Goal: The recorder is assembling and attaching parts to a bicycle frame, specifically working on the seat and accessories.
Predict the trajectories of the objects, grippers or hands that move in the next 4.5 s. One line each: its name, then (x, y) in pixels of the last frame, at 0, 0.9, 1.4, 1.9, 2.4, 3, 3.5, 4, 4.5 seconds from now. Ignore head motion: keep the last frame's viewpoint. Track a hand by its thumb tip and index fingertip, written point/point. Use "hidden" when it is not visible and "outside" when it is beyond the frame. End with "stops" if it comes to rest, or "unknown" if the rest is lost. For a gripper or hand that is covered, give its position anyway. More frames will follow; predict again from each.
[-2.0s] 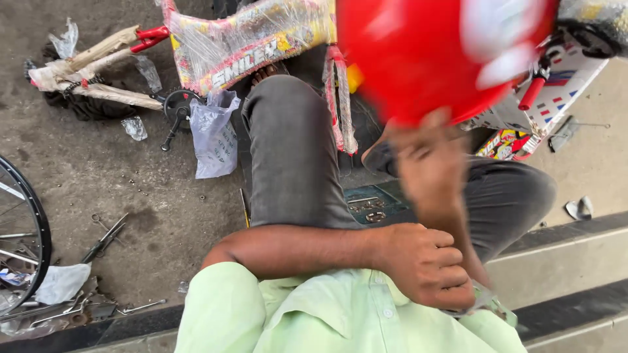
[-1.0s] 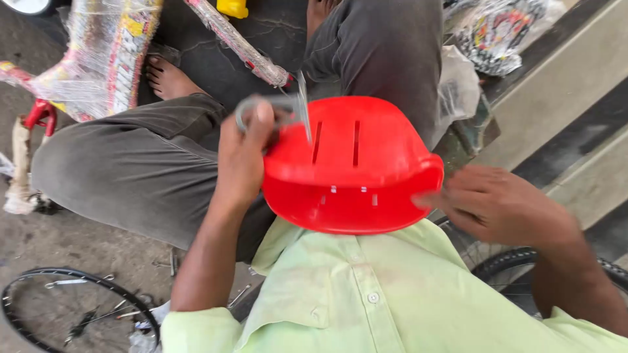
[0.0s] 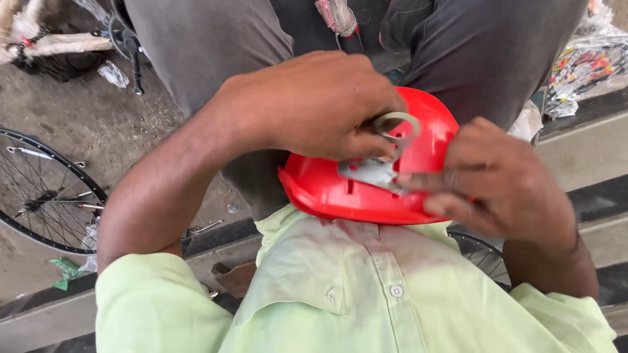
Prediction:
red plastic bicycle basket: (378, 165) (390, 149) (408, 146) (402, 144) (411, 150) (440, 151) (412, 155) (436, 147) (438, 171)
metal bracket with ring: (381, 157) (405, 173) (401, 169) (392, 163) (382, 130) (353, 57) (351, 65) (348, 70) (347, 104)
small metal bolt: hidden hidden (496, 106) (478, 120) (602, 62) (598, 136) (443, 130) hidden hidden
left hand: (386, 155)/(369, 131) (368, 187)/(377, 177) (371, 184)/(364, 184) (369, 210)/(356, 194) (370, 195)/(358, 168) (345, 111)/(332, 96) (350, 117)/(328, 99) (349, 122)/(336, 105) (338, 163)/(327, 140)
right hand: (423, 208)/(409, 179) (458, 244)/(428, 186) (506, 108)/(484, 84) (490, 116)/(475, 91) (613, 76)/(603, 67) (594, 145)/(602, 137) (438, 139)/(442, 120) outside/(618, 117) (344, 80)/(330, 78)

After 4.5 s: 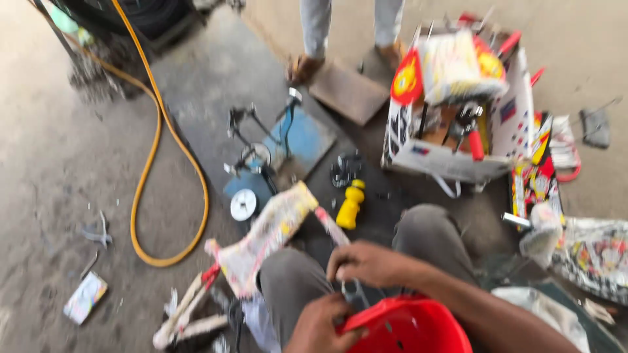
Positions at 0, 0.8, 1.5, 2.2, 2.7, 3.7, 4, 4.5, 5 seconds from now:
red plastic bicycle basket: (407, 329) (384, 342) outside outside outside outside (369, 339) (387, 320) (385, 321)
metal bracket with ring: (353, 293) (350, 296) (318, 234) (331, 232) (344, 238) (339, 248) (357, 289) (357, 256) (352, 259)
left hand: (363, 340)/(352, 322) (346, 313)/(350, 320) (313, 235)/(320, 230) (337, 245)/(332, 242) (346, 249)/(340, 243) (335, 260)/(340, 256) (349, 299)/(358, 292) (362, 297)/(365, 280) (362, 288)/(357, 282)
right hand: (343, 280)/(336, 281) (340, 271)/(336, 276) (341, 269)/(335, 260) (342, 253)/(340, 240) (349, 257)/(345, 239) (430, 285)/(430, 276) (422, 334)/(421, 326) (402, 272)/(406, 264) (393, 294)/(390, 286)

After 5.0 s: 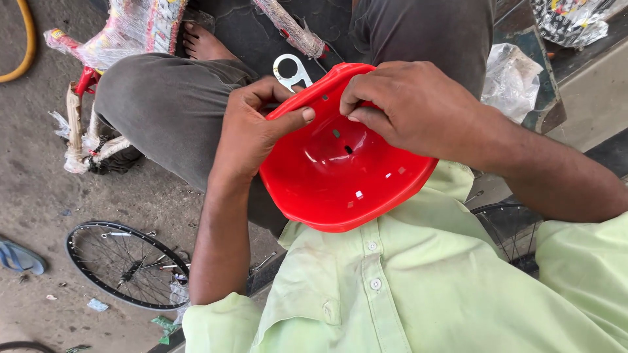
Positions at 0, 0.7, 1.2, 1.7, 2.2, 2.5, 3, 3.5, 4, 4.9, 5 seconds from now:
red plastic bicycle basket: (345, 155) (318, 172) (308, 173) (317, 180) (340, 179) (341, 190) (352, 182) (351, 172) (352, 162) stops
metal bracket with ring: (292, 74) (282, 85) (272, 87) (278, 88) (270, 99) (283, 99) (304, 87) (309, 84) (303, 81) stops
left hand: (310, 115)/(303, 107) (312, 117)/(294, 119) (307, 120)/(291, 123) (301, 125)/(288, 114) (315, 147)/(299, 128) (319, 137)/(307, 126) (335, 127)/(316, 118) (333, 124)/(320, 104) (333, 127)/(318, 108) (339, 125)/(316, 93) (338, 125)/(316, 92)
right hand: (355, 118)/(351, 106) (334, 119)/(329, 112) (325, 112)/(324, 103) (325, 112)/(317, 85) (320, 132)/(316, 111) (327, 127)/(329, 107) (345, 80)/(322, 74) (333, 86)/(329, 85) (333, 98)/(326, 96) (330, 102)/(332, 110) (331, 101)/(333, 110)

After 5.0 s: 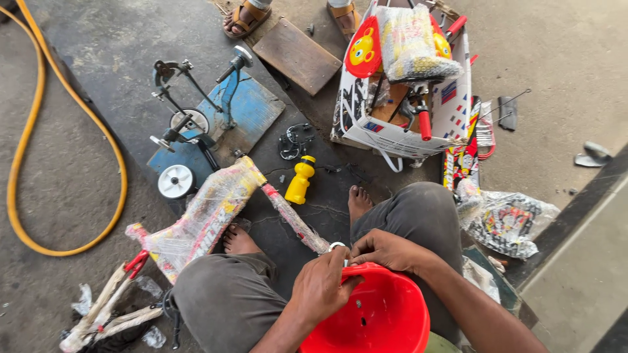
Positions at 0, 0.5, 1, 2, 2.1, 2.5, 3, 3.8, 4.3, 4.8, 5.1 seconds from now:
red plastic bicycle basket: (371, 314) (377, 307) (391, 296) (386, 295) (388, 300) (384, 312) (384, 317) (384, 319) (399, 300) (394, 285) (396, 288)
metal bracket with ring: (338, 249) (339, 250) (348, 250) (347, 249) (346, 248) (350, 249) (353, 249) (352, 247) (359, 250) stops
left hand: (360, 283)/(346, 258) (361, 285)/(347, 260) (365, 284)/(359, 261) (370, 288)/(359, 265) (369, 288)/(358, 266) (370, 286)/(361, 269) (372, 285)/(362, 267) (371, 284)/(358, 269) (375, 288)/(360, 270) (379, 283)/(362, 268) (382, 288)/(364, 269)
right hand: (352, 264)/(353, 270) (352, 268)/(359, 272) (370, 267)/(367, 268) (369, 263)/(365, 265) (368, 263)/(366, 267) (364, 266)/(360, 269) (365, 266)/(359, 268) (360, 269)/(362, 271) (367, 270)/(369, 275) (370, 272)/(369, 272) (374, 273)/(376, 275)

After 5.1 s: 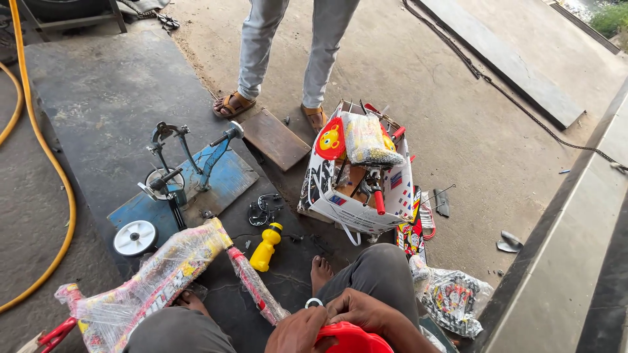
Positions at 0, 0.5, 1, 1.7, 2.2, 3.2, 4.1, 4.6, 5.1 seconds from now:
left hand: (339, 342)/(321, 323) (336, 340)/(332, 321) stops
right hand: (330, 326)/(333, 329) (337, 324)/(335, 326) (340, 323)/(335, 323) (338, 323)/(333, 324) (339, 320)/(333, 323) (333, 309)/(331, 325) (337, 319)/(327, 324) stops

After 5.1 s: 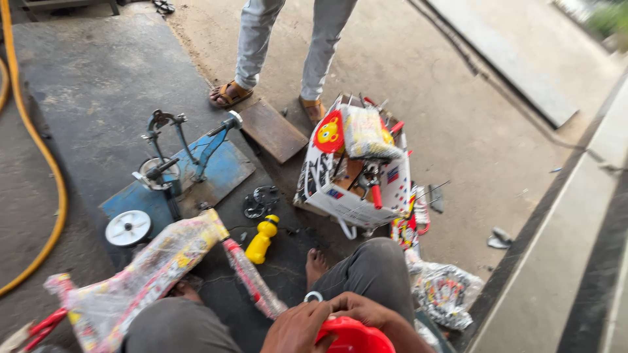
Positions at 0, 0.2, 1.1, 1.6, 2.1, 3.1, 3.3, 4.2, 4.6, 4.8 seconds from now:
red plastic bicycle basket: (353, 337) (355, 333) (353, 333) (353, 334) (355, 337) (316, 351) (317, 352) outside outside outside
metal bracket with ring: (313, 297) (316, 297) (314, 297) (311, 296) (312, 298) (288, 295) (290, 295) (293, 295) (295, 293) (295, 289)
left hand: (332, 337)/(326, 316) (340, 332)/(326, 319) (337, 331)/(325, 319) (333, 331)/(326, 314) (336, 332)/(327, 319) (316, 327)/(314, 312) (311, 329)/(315, 309) (316, 327)/(314, 313) (320, 326)/(319, 307) (313, 328)/(311, 314)
right hand: (332, 316)/(322, 320) (334, 315)/(323, 317) (332, 315)/(326, 317) (337, 295)/(340, 312) (333, 315)/(328, 319) (314, 307)/(304, 313) (311, 311)/(309, 316) (314, 310)/(310, 318) (314, 305)/(311, 315) (315, 294)/(312, 298)

